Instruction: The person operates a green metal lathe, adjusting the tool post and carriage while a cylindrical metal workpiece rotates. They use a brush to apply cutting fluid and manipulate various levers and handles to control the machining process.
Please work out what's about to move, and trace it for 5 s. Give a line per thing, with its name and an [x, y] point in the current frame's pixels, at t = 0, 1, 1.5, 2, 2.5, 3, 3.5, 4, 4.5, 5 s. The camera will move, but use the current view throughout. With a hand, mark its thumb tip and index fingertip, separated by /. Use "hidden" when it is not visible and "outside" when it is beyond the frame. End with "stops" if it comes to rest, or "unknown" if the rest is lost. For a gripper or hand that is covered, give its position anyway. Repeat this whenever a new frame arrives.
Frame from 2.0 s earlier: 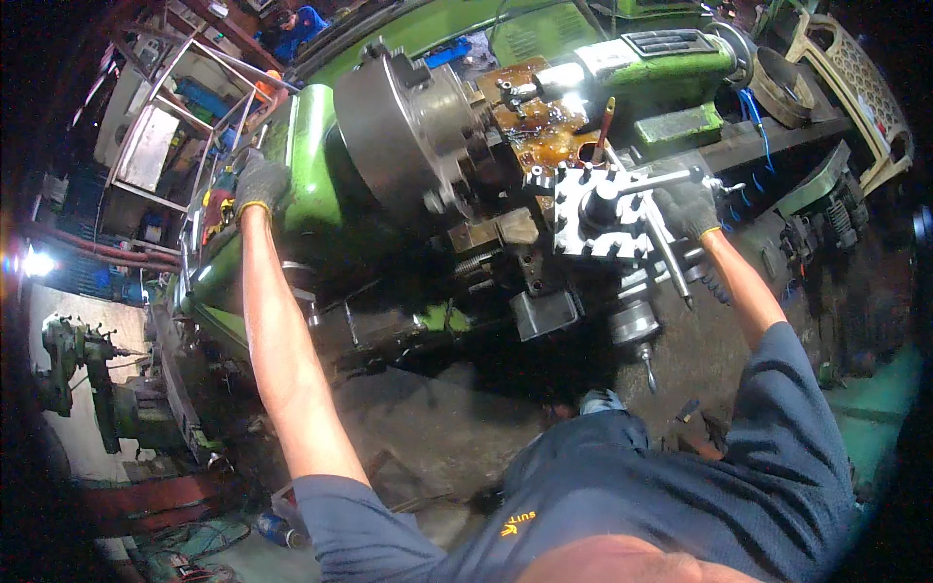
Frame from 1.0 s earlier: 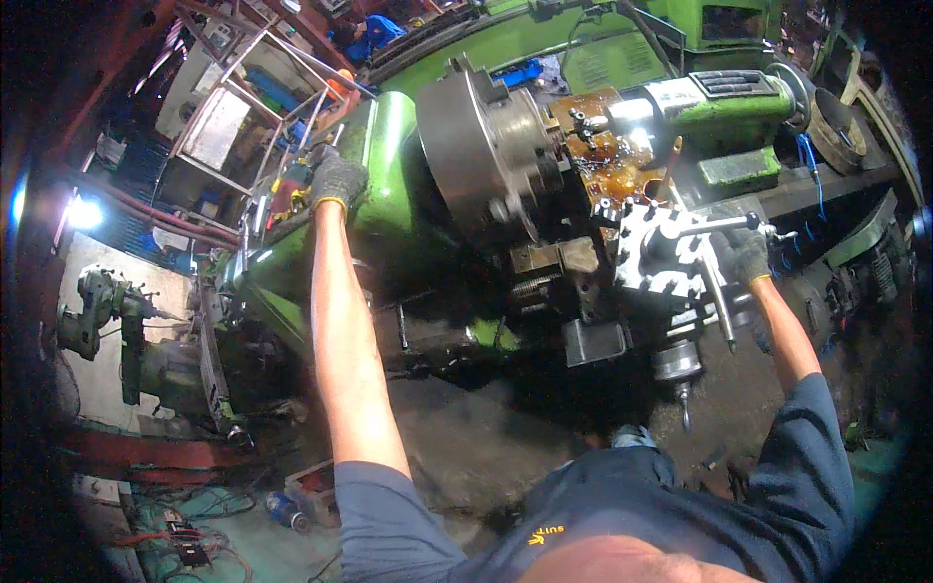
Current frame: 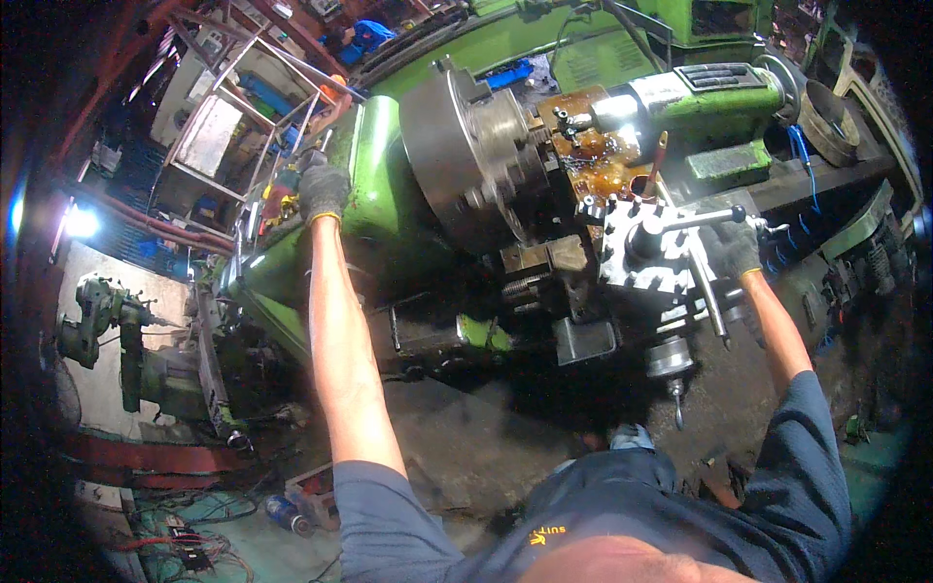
left hand: [332, 176]/[325, 184] [504, 392]/[503, 390] [470, 342]/[482, 344] [487, 361]/[487, 361] [489, 347]/[485, 352] stops

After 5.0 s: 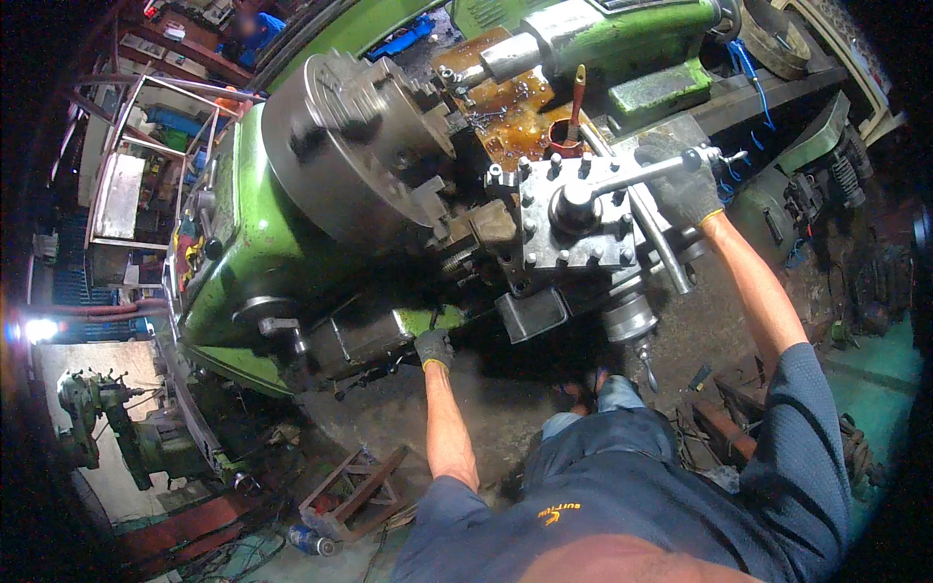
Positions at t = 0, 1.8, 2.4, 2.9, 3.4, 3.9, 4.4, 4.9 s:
thin bent metal control lever: [433, 318] [434, 316] [458, 332] [460, 334] stops
left hand: [444, 328]/[441, 332] [445, 328]/[442, 332] [481, 353]/[479, 355] [484, 365]/[471, 361] [483, 324]/[475, 317] [583, 174]/[572, 166] [573, 172]/[567, 166] [574, 178]/[570, 168]
right hand: [650, 172]/[646, 152] [649, 171]/[647, 155] [658, 174]/[653, 157] [651, 172]/[647, 156] [644, 168]/[639, 146] [634, 170]/[632, 150] [627, 172]/[623, 145] [633, 174]/[631, 154]

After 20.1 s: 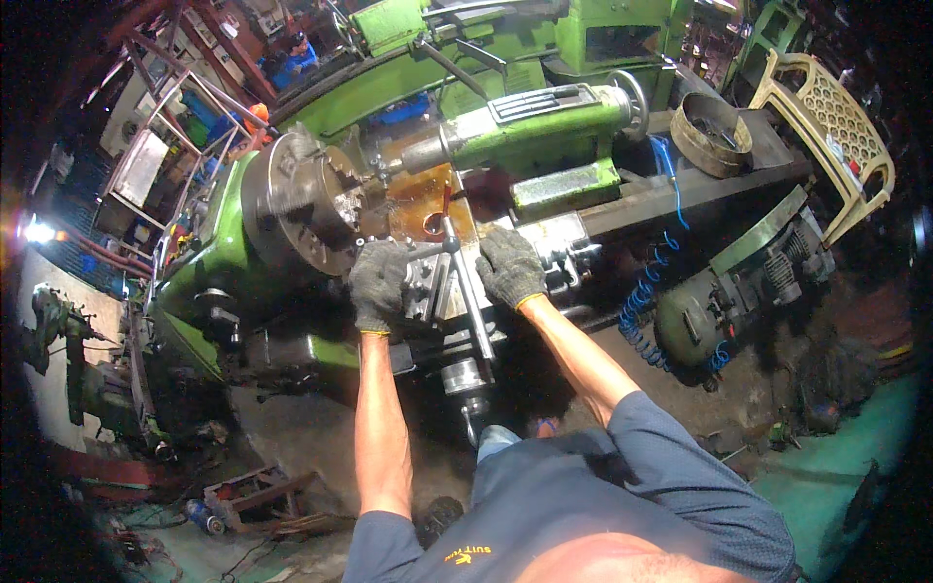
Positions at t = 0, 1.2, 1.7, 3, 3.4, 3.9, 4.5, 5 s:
left hand: [400, 257]/[397, 252] [418, 255]/[417, 255] [424, 253]/[419, 254] [429, 256]/[421, 255] [424, 255]/[416, 257] [427, 257]/[420, 257] [419, 260]/[411, 256] [411, 272]/[403, 266]
right hand: [483, 258]/[487, 244] [493, 260]/[493, 241] [498, 256]/[502, 245] [500, 261]/[504, 252] [499, 260]/[505, 251] [495, 260]/[498, 247] [597, 176]/[608, 166] [645, 92]/[664, 94]

